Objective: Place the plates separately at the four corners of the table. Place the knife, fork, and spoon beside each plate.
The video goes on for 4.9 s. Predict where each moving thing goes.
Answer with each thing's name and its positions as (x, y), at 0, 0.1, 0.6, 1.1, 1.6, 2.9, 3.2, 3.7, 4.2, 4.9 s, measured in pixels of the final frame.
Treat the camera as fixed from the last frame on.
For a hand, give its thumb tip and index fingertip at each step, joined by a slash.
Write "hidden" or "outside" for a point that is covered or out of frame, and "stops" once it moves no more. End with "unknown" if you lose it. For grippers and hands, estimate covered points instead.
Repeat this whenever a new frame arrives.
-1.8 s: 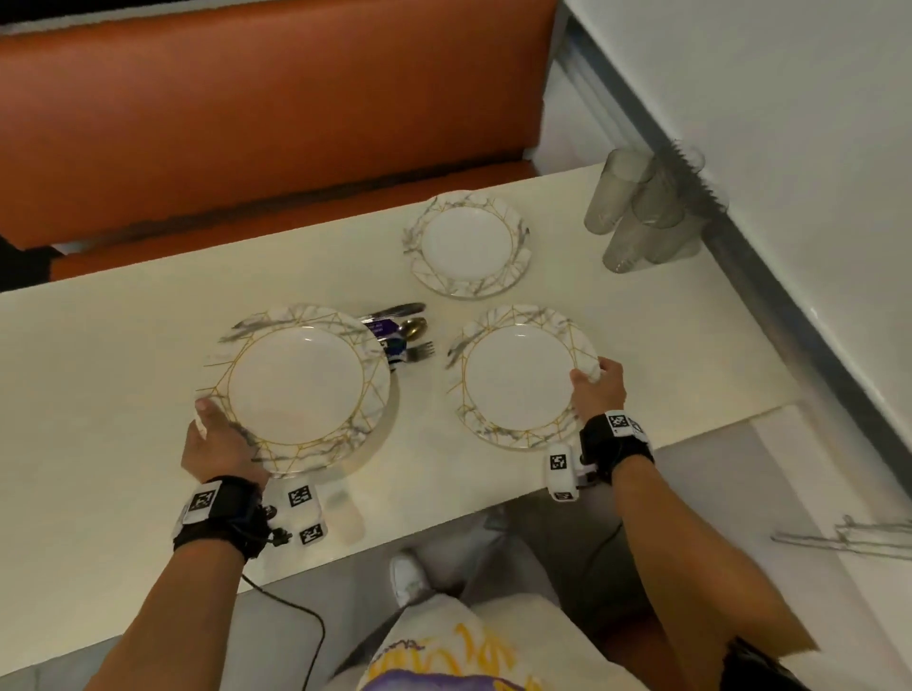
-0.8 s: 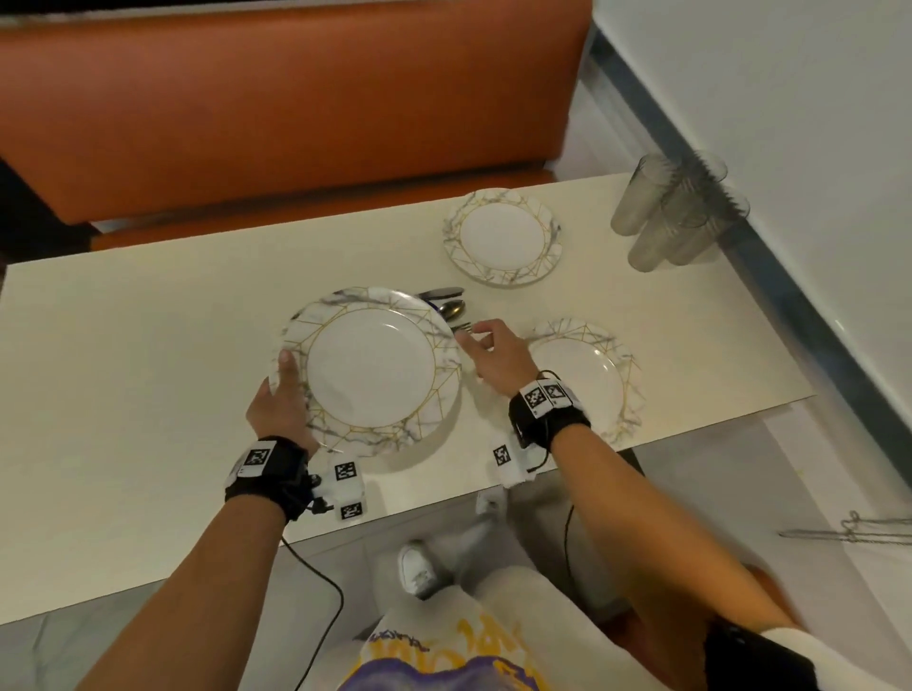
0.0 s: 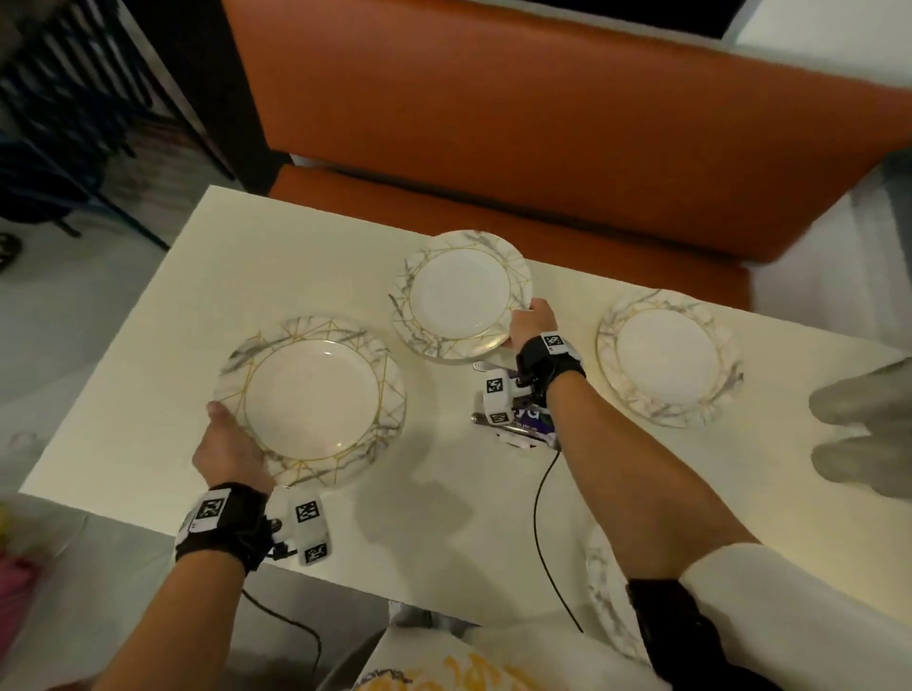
white marble-rimmed plate: (460, 295) (447, 294) (422, 292) stops
white marble-rimmed plate: (311, 399) (311, 397) (327, 396) (363, 417) (355, 476) (348, 480) stops
silver table knife: (545, 374) (545, 374) (545, 374) (545, 374) (545, 374) (532, 380) (535, 383) (527, 384) (534, 378) (505, 358)
left hand: (215, 399)/(250, 417) (222, 400)/(254, 418) (245, 396)/(268, 408) (289, 412)/(293, 417) (292, 458)/(283, 443) (517, 373)/(527, 362) (521, 373)/(529, 372) (519, 375)/(524, 369) (525, 376)/(528, 368) (526, 360)/(528, 369)
right hand: (519, 320)/(516, 309) (507, 318)/(505, 309) (480, 324)/(493, 307) (434, 387)/(436, 363) (428, 473)/(437, 447) (569, 388)/(566, 367) (562, 388)/(562, 378) (556, 388)/(559, 372) (569, 375)/(565, 376) (529, 350)/(526, 350)

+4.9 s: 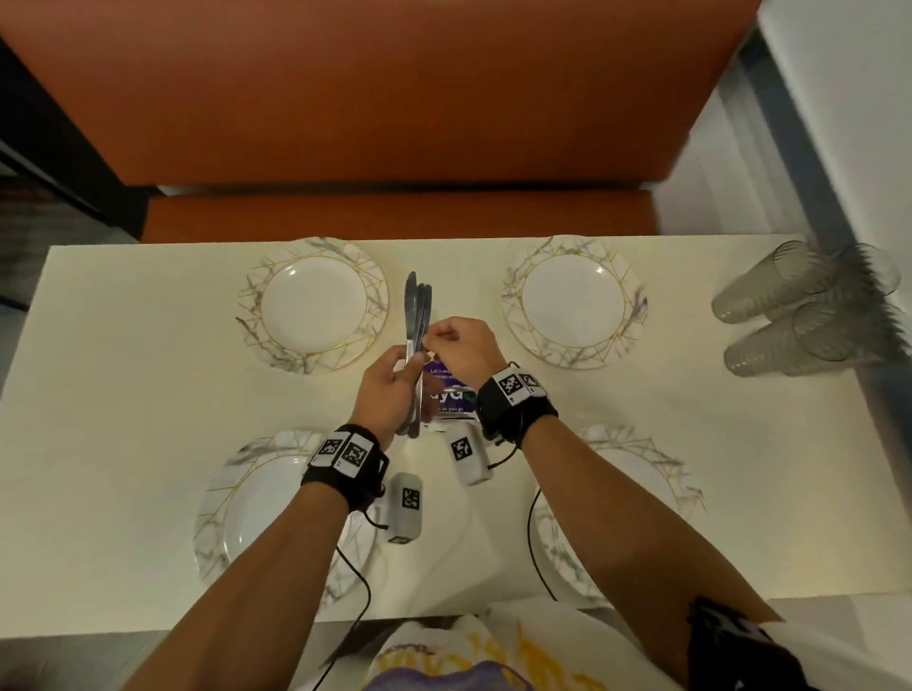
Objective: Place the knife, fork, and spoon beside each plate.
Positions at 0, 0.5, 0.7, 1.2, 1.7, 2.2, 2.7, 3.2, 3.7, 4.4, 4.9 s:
silver table knife: hidden (390, 419) (411, 475) (414, 532) (400, 526) (395, 532) stops
silver table knife: hidden hidden hidden hidden hidden hidden hidden hidden (688, 470) (715, 518) (716, 524)
silver table knife: (415, 349) (361, 432) (319, 465) (304, 491) (306, 485) (319, 486) (325, 486) (411, 475) (577, 466) (613, 461) (616, 465)
left hand: (421, 351)/(427, 358) (364, 445)/(382, 448) (324, 490)/(343, 494) (307, 504)/(325, 505) (307, 502)/(328, 493) (313, 513)/(335, 501) (323, 509)/(340, 497) (407, 497)/(421, 497) (575, 489)/(591, 486) (613, 479)/(630, 473) (616, 483)/(635, 477)
right hand: (426, 338)/(423, 339) (392, 404)/(393, 412) (415, 455)/(413, 468) (414, 513)/(425, 497) (401, 532)/(404, 484) (399, 537)/(398, 484) (398, 523)/(400, 480) (422, 473)/(426, 467) (701, 459)/(696, 456) (731, 492)/(731, 478) (714, 513)/(706, 471)

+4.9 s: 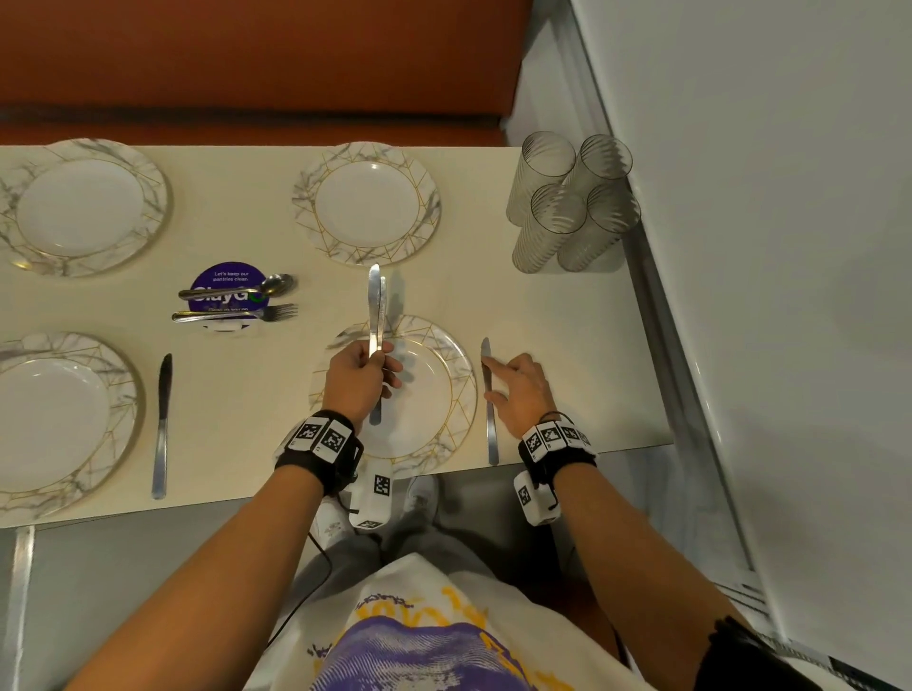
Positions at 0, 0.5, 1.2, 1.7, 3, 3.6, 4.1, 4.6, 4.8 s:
silver table knife: hidden hidden hidden hidden hidden hidden (221, 203) (275, 204) (279, 207)
silver table knife: (375, 342) (372, 344) (373, 343) (372, 342) (131, 249) (124, 226) (253, 227) (340, 239) (344, 240)
left hand: (374, 358)/(390, 351) (371, 361)/(387, 354) (371, 359)/(387, 353) (370, 358)/(387, 350) (95, 288)/(107, 279) (113, 217)/(111, 194) (220, 207)/(220, 188) (279, 200)/(272, 192) (280, 201)/(272, 196)
right hand: (491, 393)/(487, 356) (490, 397)/(484, 358) (495, 404)/(488, 364) (495, 403)/(490, 362) (160, 197)/(169, 185) (156, 266)/(152, 258) (249, 228)/(256, 223) (339, 241)/(339, 237) (341, 240)/(343, 237)

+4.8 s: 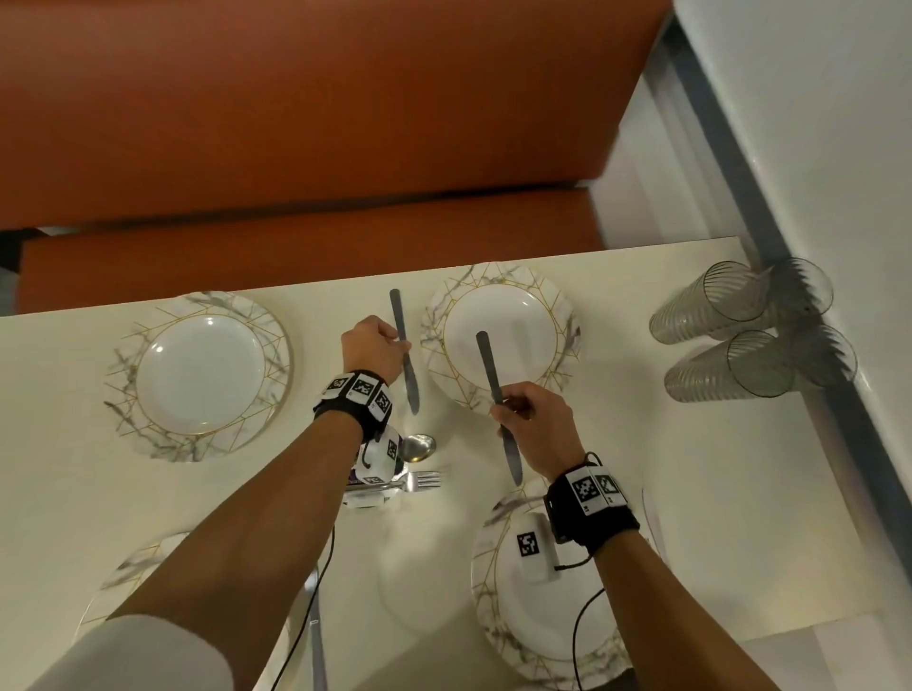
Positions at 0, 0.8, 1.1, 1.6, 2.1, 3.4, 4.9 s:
silver table knife: (499, 406) (501, 412) (499, 415) (420, 412) (170, 452) (96, 414) (93, 403)
left hand: (405, 343)/(396, 339) (403, 345)/(396, 311) (401, 347)/(397, 312) (377, 376)/(386, 376) (165, 437)/(173, 430) (91, 410)/(84, 382) (365, 457)/(371, 443)
right hand: (496, 407)/(497, 402) (500, 414)/(499, 407) (497, 416)/(495, 408) (413, 413)/(417, 402) (197, 467)/(184, 456) (177, 472)/(160, 468) (423, 445)/(440, 434)

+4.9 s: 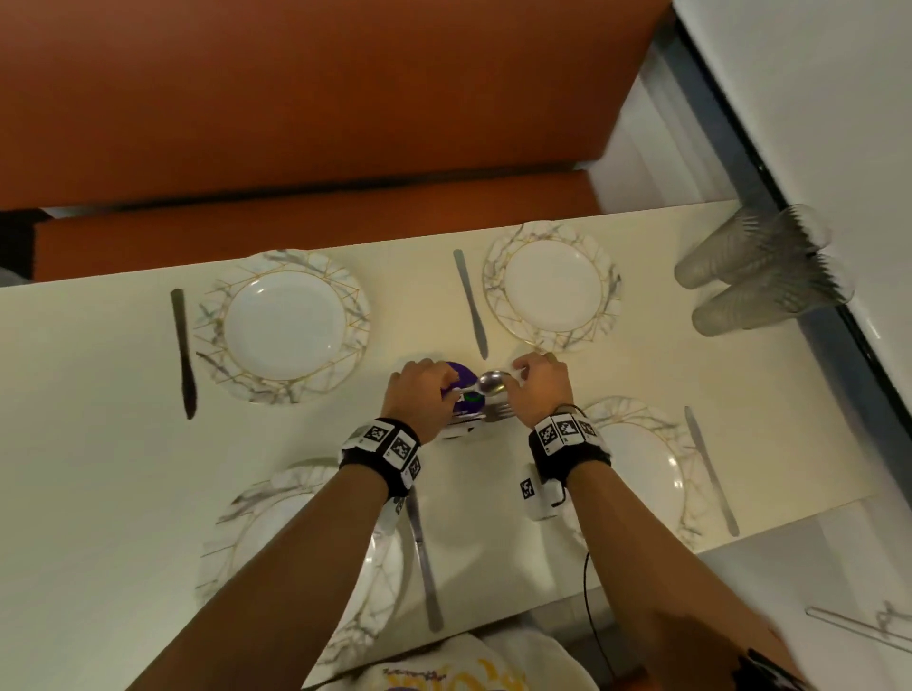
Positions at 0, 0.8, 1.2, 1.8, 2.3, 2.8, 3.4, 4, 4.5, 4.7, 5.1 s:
silver spoon: hidden hidden hidden (459, 504) (466, 527) (453, 541) (449, 545) stops
silver spoon: hidden hidden hidden hidden hidden hidden hidden hidden (647, 443) (730, 436) (750, 456)
silver spoon: (475, 386) (445, 353) (408, 420) (342, 499) (349, 511) (351, 509) (373, 511) (444, 500) (579, 433) (614, 422) (631, 425)
left hand: (454, 388)/(455, 379) (456, 366)/(448, 358) (420, 446)/(413, 437) (347, 516)/(348, 508) (358, 520)/(362, 523) (350, 531)/(365, 518) (373, 529)/(374, 521) (450, 516)/(450, 516) (598, 443)/(594, 448) (636, 428)/(636, 437) (651, 429)/(654, 438)
right hand: (502, 378)/(513, 369) (463, 313)/(469, 308) (403, 420)/(408, 419) (466, 499)/(451, 503) (473, 515)/(471, 507) (459, 551)/(451, 529) (449, 552)/(443, 522) (454, 500)/(451, 497) (638, 425)/(632, 429) (709, 423)/(712, 424) (740, 448)/(732, 450)

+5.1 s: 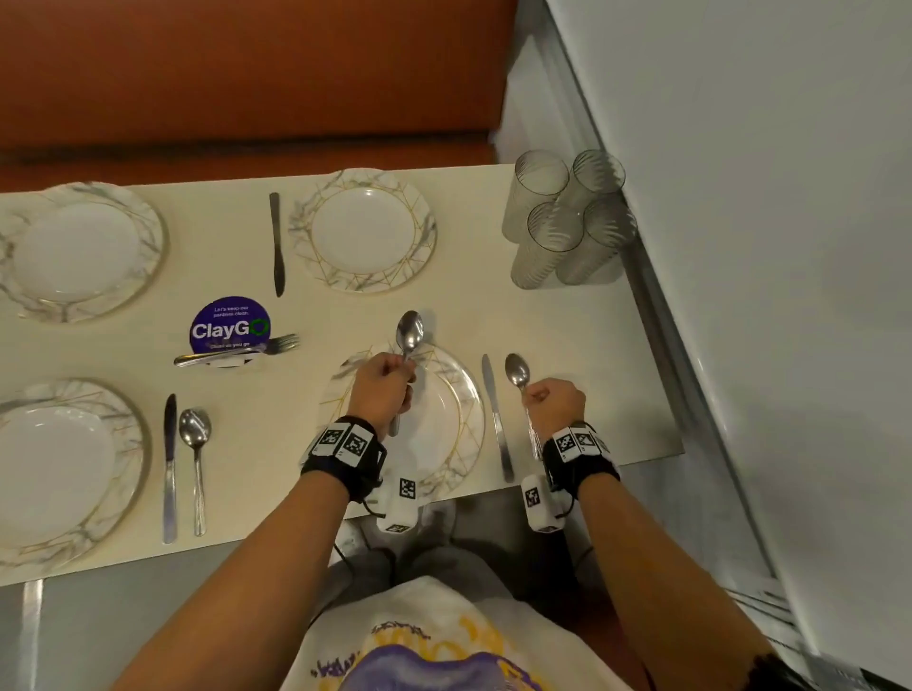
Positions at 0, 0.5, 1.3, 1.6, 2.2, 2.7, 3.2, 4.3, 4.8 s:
silver spoon: hidden hidden hidden hidden hidden hidden (229, 232) (250, 240) (246, 239)
silver spoon: (403, 363) (402, 365) (408, 371) (411, 364) (283, 317) (166, 276) (245, 236) (302, 237) (296, 232)
left hand: (407, 364)/(410, 373) (407, 366)/(409, 371) (403, 375)/(416, 375) (409, 365)/(418, 371) (271, 335)/(270, 317) (138, 262)/(146, 266) (224, 231)/(231, 226) (243, 239)/(246, 242) (218, 221)/(222, 242)
right hand: (528, 397)/(522, 399) (531, 398)/(517, 380) (523, 408)/(517, 389) (492, 355)/(487, 345) (306, 280)/(305, 281) (217, 293)/(213, 289) (257, 255)/(263, 260) (310, 259)/(309, 258) (303, 255)/(305, 256)

